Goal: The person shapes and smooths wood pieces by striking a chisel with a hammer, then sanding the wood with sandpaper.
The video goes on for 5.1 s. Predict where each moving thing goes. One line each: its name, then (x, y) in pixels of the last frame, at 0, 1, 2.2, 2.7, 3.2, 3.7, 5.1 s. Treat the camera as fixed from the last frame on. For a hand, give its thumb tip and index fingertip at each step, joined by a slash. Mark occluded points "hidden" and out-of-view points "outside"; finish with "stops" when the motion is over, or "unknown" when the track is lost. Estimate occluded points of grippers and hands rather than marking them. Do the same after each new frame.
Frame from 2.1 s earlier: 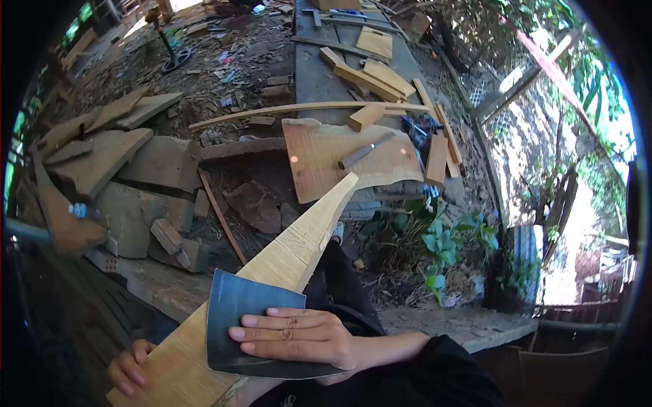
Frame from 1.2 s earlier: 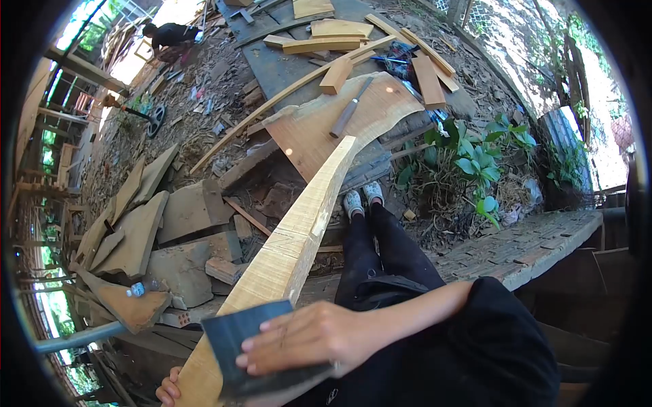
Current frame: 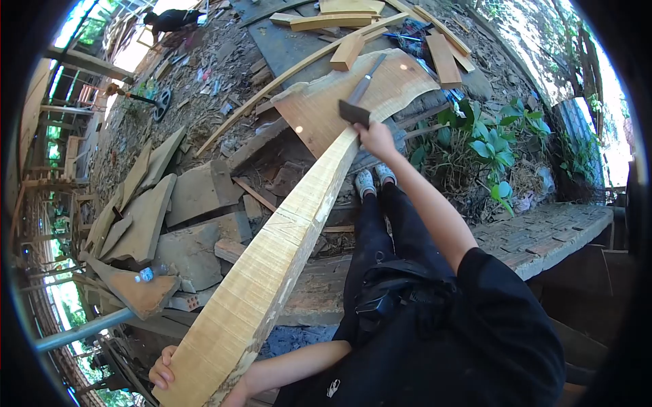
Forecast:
long tapered pale wooden plank: (273, 252) (283, 265) (294, 347) hidden (279, 274) (286, 319) outside
dark sandpaper sheet: (354, 113) (347, 118) (349, 115) (350, 102) (326, 160) (300, 279) (339, 125)
left hand: outside/(159, 403) outside outside unknown
right hand: (354, 124)/(364, 130) (349, 128)/(360, 133) (353, 125)/(361, 128) (354, 118)/(363, 121) (337, 182)/(336, 175) (322, 312)/(299, 288) (344, 140)/(348, 135)

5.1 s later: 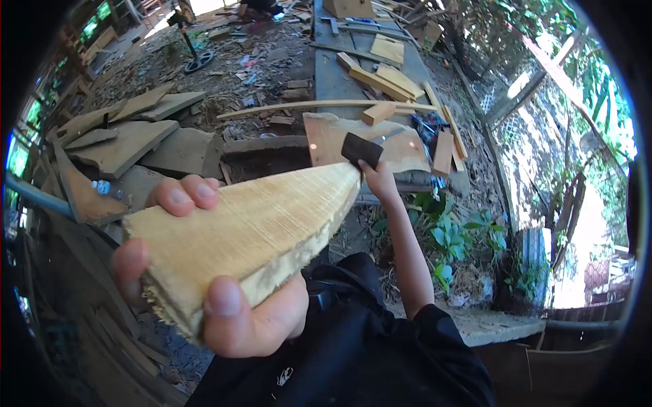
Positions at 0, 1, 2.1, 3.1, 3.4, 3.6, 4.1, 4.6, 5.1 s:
long tapered pale wooden plank: (275, 214) (183, 305) (264, 214) outside outside (356, 46) (323, 107) (311, 106) (308, 106)
dark sandpaper sheet: (362, 151) (354, 181) (342, 154) (399, 77) (374, 134) (357, 86) (364, 135) (373, 142) (359, 107)
left hand: (213, 305)/(122, 232) (235, 352)/(149, 334) (111, 293)/(132, 259) outside outside outside outside outside outside
right hand: (361, 161)/(362, 161) (351, 203)/(352, 189) (341, 165)/(340, 164) (405, 92)/(390, 77) (371, 141)/(373, 135) (365, 93)/(354, 96) (366, 142)/(369, 149) (371, 149)/(370, 153) (359, 114)/(355, 111)

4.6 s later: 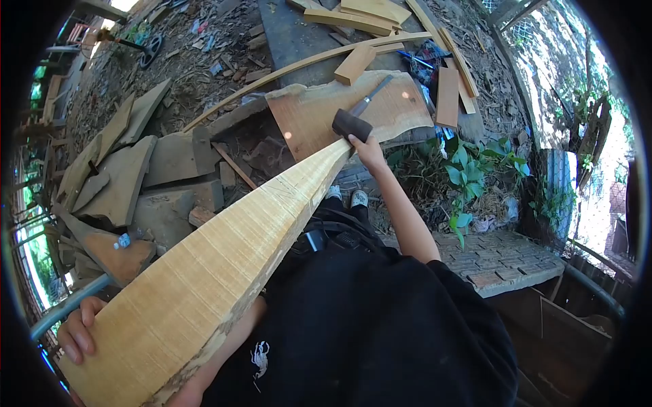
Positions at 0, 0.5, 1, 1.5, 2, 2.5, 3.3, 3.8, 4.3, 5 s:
long tapered pale wooden plank: (234, 249) (231, 248) (207, 282) (207, 302) (187, 342) (219, 317) (206, 307) (212, 280) (222, 268) (282, 220)
dark sandpaper sheet: (351, 125) (305, 145) (313, 144) (351, 129) (291, 245) (350, 125) (360, 133) (265, 228) (357, 127) (209, 329)
left hand: (92, 401)/(78, 360) (94, 388)/(73, 354) outside/(79, 374) outside/(95, 406) outside outside outside/(97, 384) outside/(76, 373) unknown
right hand: (350, 139)/(351, 138) (306, 162)/(302, 150) (317, 159)/(308, 152) (349, 142)/(351, 135) (303, 272)/(291, 245) (349, 138)/(354, 135) (358, 144)/(360, 138) (280, 263)/(259, 233) (353, 136)/(357, 138) (285, 333)/(222, 355)

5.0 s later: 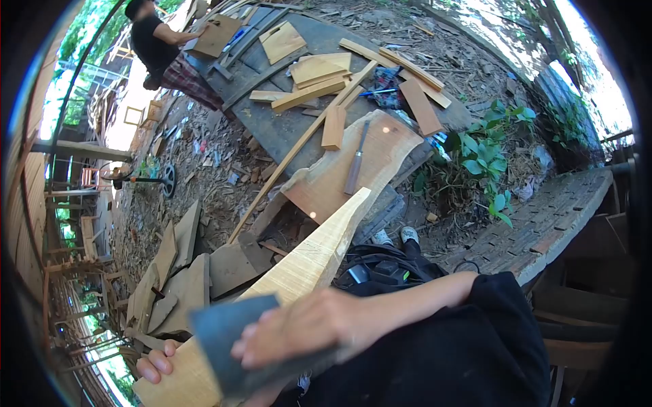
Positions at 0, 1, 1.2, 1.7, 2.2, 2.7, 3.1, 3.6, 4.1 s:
long tapered pale wooden plank: (280, 285) (198, 323) (204, 330) (276, 277) (250, 323) (277, 336) outside (270, 395) outside
dark sandpaper sheet: (250, 346) (424, 207) (420, 217) (419, 187) (417, 181) (420, 176) (411, 192) (338, 188) (373, 173)
chisel with dark wooden handle: (357, 161) (357, 161) (357, 161) (357, 161) (357, 161) (357, 161) (357, 161) (358, 155) (372, 146)
left hand: outside/(138, 392) outside/(73, 375) unknown
right hand: (302, 349)/(254, 355) (422, 208)/(423, 208) (424, 212)/(418, 212) (423, 184)/(418, 184) (419, 176)/(414, 179) (420, 170)/(415, 173) (408, 186)/(406, 188) (337, 181)/(334, 181) (370, 168)/(368, 175)

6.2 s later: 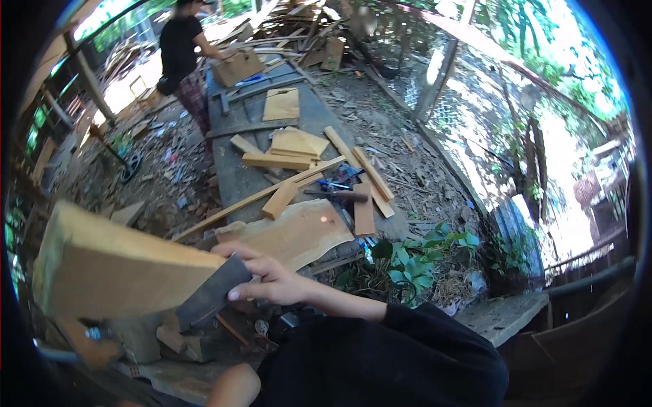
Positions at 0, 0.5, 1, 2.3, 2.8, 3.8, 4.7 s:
long tapered pale wooden plank: hidden (222, 325) hidden (238, 329) (241, 320) (207, 368) (228, 323)
dark sandpaper sheet: hidden (220, 343) hidden (281, 248) (293, 243) (288, 241) (292, 227)

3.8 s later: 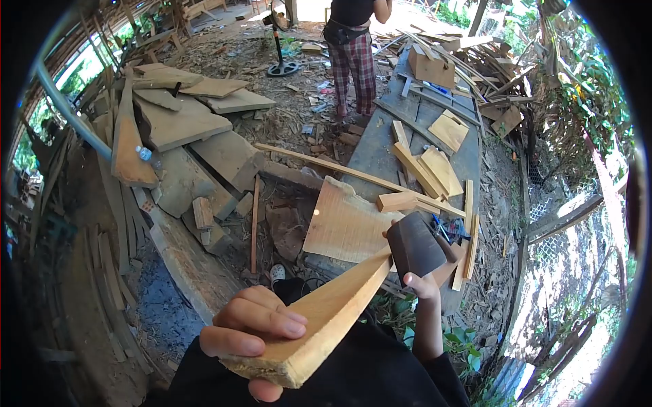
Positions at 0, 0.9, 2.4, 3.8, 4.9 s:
long tapered pale wooden plank: (331, 310) (326, 268) (348, 258) (324, 262) (365, 282)
dark sandpaper sheet: (415, 247) (405, 235) (339, 257) (412, 229) (341, 299)
left hand: outside/(254, 344) (174, 324)/(205, 283) (176, 302)/(183, 244) (171, 309)/(206, 258) (193, 344)/(217, 285)
right hand: (402, 277)/(398, 231) (396, 242)/(398, 233) (322, 295)/(331, 249) (408, 230)/(409, 238) (336, 337)/(331, 302)

